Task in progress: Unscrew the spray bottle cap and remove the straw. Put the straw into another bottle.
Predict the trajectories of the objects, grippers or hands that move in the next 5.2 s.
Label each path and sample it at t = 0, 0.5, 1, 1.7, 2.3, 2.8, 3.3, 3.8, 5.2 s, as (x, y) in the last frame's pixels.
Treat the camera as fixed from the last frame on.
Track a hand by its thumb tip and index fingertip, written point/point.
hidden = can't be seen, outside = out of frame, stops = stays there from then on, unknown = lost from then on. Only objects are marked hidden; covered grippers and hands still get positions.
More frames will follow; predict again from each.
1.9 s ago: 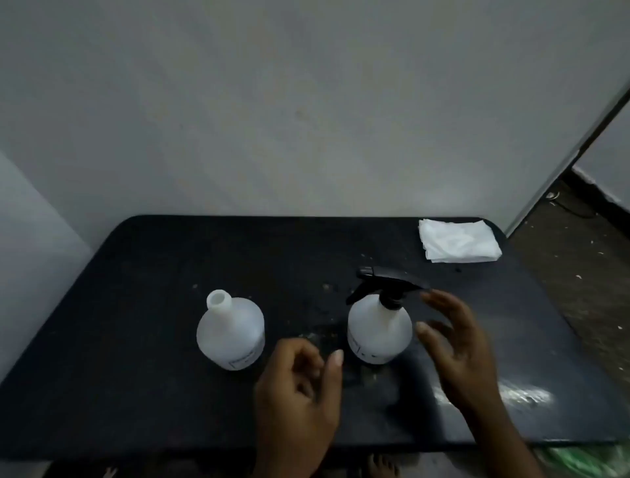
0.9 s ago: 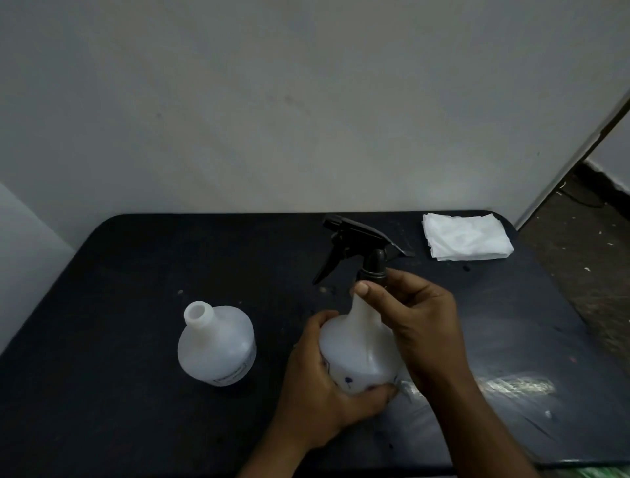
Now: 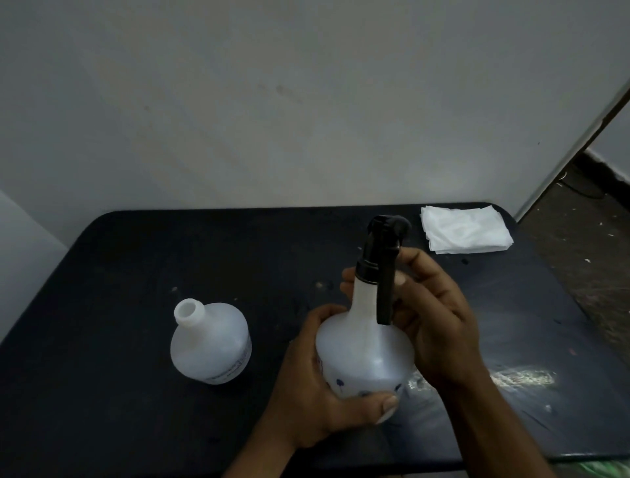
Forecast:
black trigger spray head with straw: (382, 248) (396, 236) (395, 219) (426, 213) (427, 191) (430, 189) (482, 213) (507, 188) (540, 189)
white translucent plastic bottle: (364, 353) (360, 343) (367, 343) (351, 339) (349, 339) (349, 339) (361, 340) (363, 331) (342, 342)
left hand: (387, 399)/(351, 310) (411, 392)/(358, 307) (404, 397)/(353, 307) (385, 391)/(338, 306) (356, 387)/(301, 315) (358, 286)/(362, 284) (360, 274)/(365, 278) (375, 313)/(364, 293) (245, 401)/(169, 297)
right hand: (387, 278)/(372, 255) (360, 263)/(359, 272) (366, 283)/(362, 251) (395, 262)/(391, 232) (386, 243)/(390, 208) (394, 246)/(389, 211) (365, 266)/(351, 269) (406, 241)/(384, 253) (434, 228)/(408, 236)

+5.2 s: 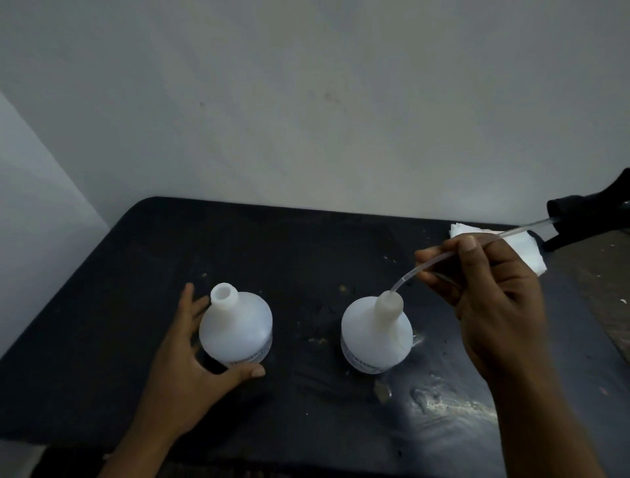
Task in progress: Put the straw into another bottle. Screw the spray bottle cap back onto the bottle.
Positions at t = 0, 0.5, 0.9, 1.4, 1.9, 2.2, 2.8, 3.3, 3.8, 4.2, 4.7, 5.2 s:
black trigger spray head with straw: (591, 212) (615, 213) (605, 219) (531, 231) (498, 215) (422, 211) (379, 248) (362, 236) (378, 257) (350, 260) (300, 279) (309, 276)
white translucent plastic bottle: (236, 327) (290, 306) (317, 315) (322, 326) (318, 328) (319, 329) (308, 341) (316, 346) (315, 342) (312, 337) (287, 347) (271, 352)
left hand: (266, 388)/(206, 280) (324, 348)/(288, 277) (350, 355)/(328, 285) (348, 363)/(335, 296) (346, 365)/(334, 297) (349, 364)/(327, 294) (341, 373)/(314, 299) (352, 378)/(323, 306) (355, 367)/(322, 286) (350, 367)/(323, 297) (317, 343)/(301, 302) (304, 306)/(295, 273)
right hand: (474, 240)/(446, 246) (481, 239)/(452, 243) (505, 224)/(478, 233) (463, 218)/(435, 225) (374, 241)/(350, 255) (324, 278)/(316, 288) (305, 272)/(288, 280) (308, 281)/(297, 292) (282, 303)/(291, 260) (300, 282)/(298, 252) (267, 305)/(257, 299) (269, 312)/(272, 316)

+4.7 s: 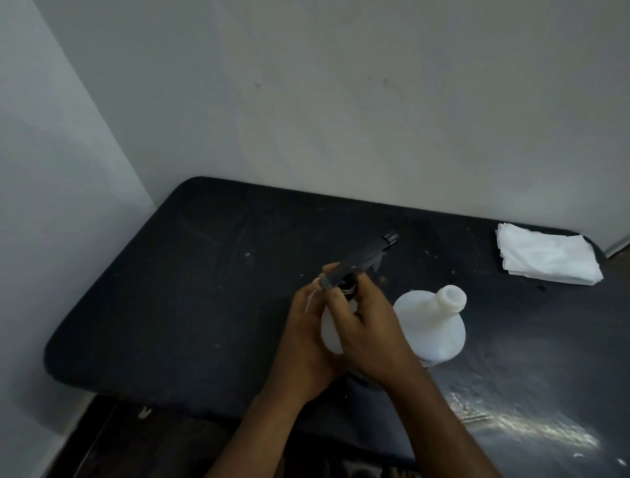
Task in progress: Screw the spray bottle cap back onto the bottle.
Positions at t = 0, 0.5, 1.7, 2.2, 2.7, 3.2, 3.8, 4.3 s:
black trigger spray head with straw: (358, 264) (367, 262) (361, 257) (359, 256) (357, 255) (356, 253) (353, 253) (351, 251)
left hand: (364, 329)/(347, 288) (373, 288)/(361, 257) (355, 273)/(354, 257) (355, 275)/(353, 257) (355, 272)/(352, 258) (356, 270)/(350, 260) (356, 270)/(349, 266) (356, 272)/(351, 267)
right hand: (322, 287)/(315, 279) (325, 293)/(329, 298) (323, 296)/(342, 282) (324, 294)/(342, 282) (329, 291)/(332, 273) (326, 290)/(337, 278) (332, 292)/(331, 266) (331, 287)/(326, 281)

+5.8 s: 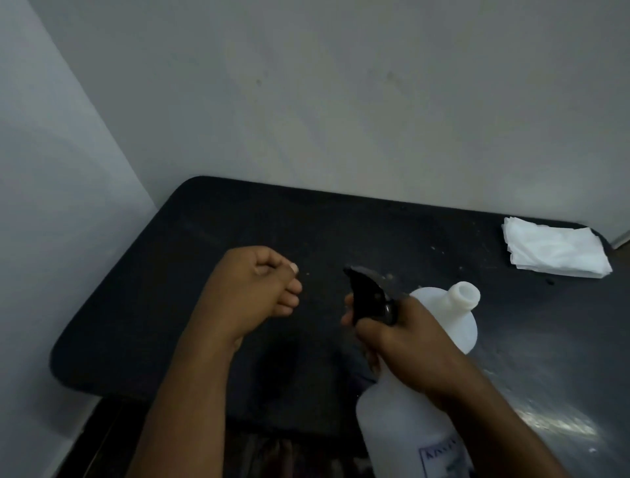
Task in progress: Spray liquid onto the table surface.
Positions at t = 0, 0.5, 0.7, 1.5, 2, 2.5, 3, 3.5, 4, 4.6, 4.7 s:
black trigger spray head with straw: (370, 295) (386, 310) (389, 310) (437, 327) (458, 297) (463, 263) (479, 328) (470, 310) (424, 282) (435, 295) (433, 294)
white translucent plastic bottle: (409, 429) (421, 431) (421, 432) (436, 438) (438, 394) (446, 352) (564, 425) (520, 406) (399, 349) (409, 342) (410, 343)
left hand: (290, 264)/(296, 272) (209, 217)/(220, 221) (210, 216)/(219, 220) (264, 257)/(267, 263) (318, 313)/(311, 312) (284, 286)/(280, 292) (279, 279)/(281, 285) (270, 273)/(276, 278) (265, 274)/(269, 278) (254, 248)/(252, 259) (254, 246)/(257, 242)
right hand: (352, 324)/(344, 314) (362, 323)/(373, 346) (363, 324)/(364, 341) (393, 336)/(395, 340) (410, 297)/(401, 291) (430, 266)/(415, 258) (462, 345)/(447, 344) (451, 331)/(429, 317) (386, 312)/(379, 280) (442, 352)/(429, 314) (465, 367)/(447, 337)

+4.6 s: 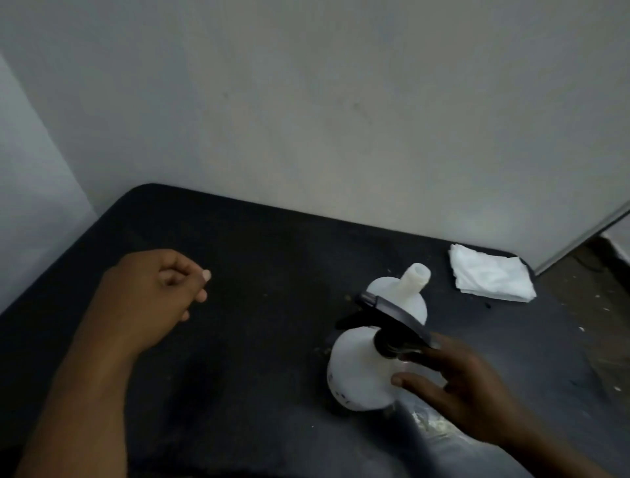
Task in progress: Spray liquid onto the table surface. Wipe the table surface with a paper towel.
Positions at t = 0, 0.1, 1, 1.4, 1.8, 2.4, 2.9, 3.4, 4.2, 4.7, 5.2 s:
white paper towel: (491, 274) (491, 274) (479, 266) (481, 267) (498, 265) (500, 226) (476, 210) (311, 221) (251, 300) (252, 289) (260, 295)
left hand: (208, 270)/(205, 281) (208, 268)/(212, 264) (206, 258)/(207, 259) (209, 256)/(211, 252) (212, 255)/(215, 253) (214, 254)/(213, 263) (195, 248)/(194, 259) (154, 241)/(154, 249) (244, 279)/(246, 273) (287, 288)/(268, 258) (285, 322)/(284, 277)
right hand: (396, 381)/(385, 341) (417, 394)/(402, 365) (470, 275)/(474, 289) (486, 262)/(489, 263) (496, 250)/(497, 251) (529, 209)/(502, 195) (529, 146)/(460, 182) (302, 198)/(307, 200) unknown

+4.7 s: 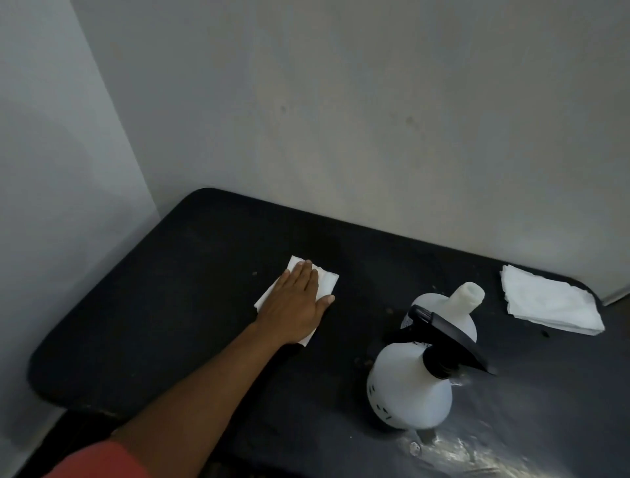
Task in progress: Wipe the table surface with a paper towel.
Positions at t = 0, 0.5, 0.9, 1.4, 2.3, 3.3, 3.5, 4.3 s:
white paper towel: (298, 294) (306, 301) (302, 290) (306, 299) (264, 314) (259, 295) (337, 231) (229, 361)
left hand: (331, 296)/(313, 265) (327, 329)/(328, 285) (320, 325)/(330, 283) (252, 274)/(247, 252) (180, 227)/(196, 243) (140, 216)/(167, 211) (148, 215)/(177, 205) (149, 212)/(179, 214)

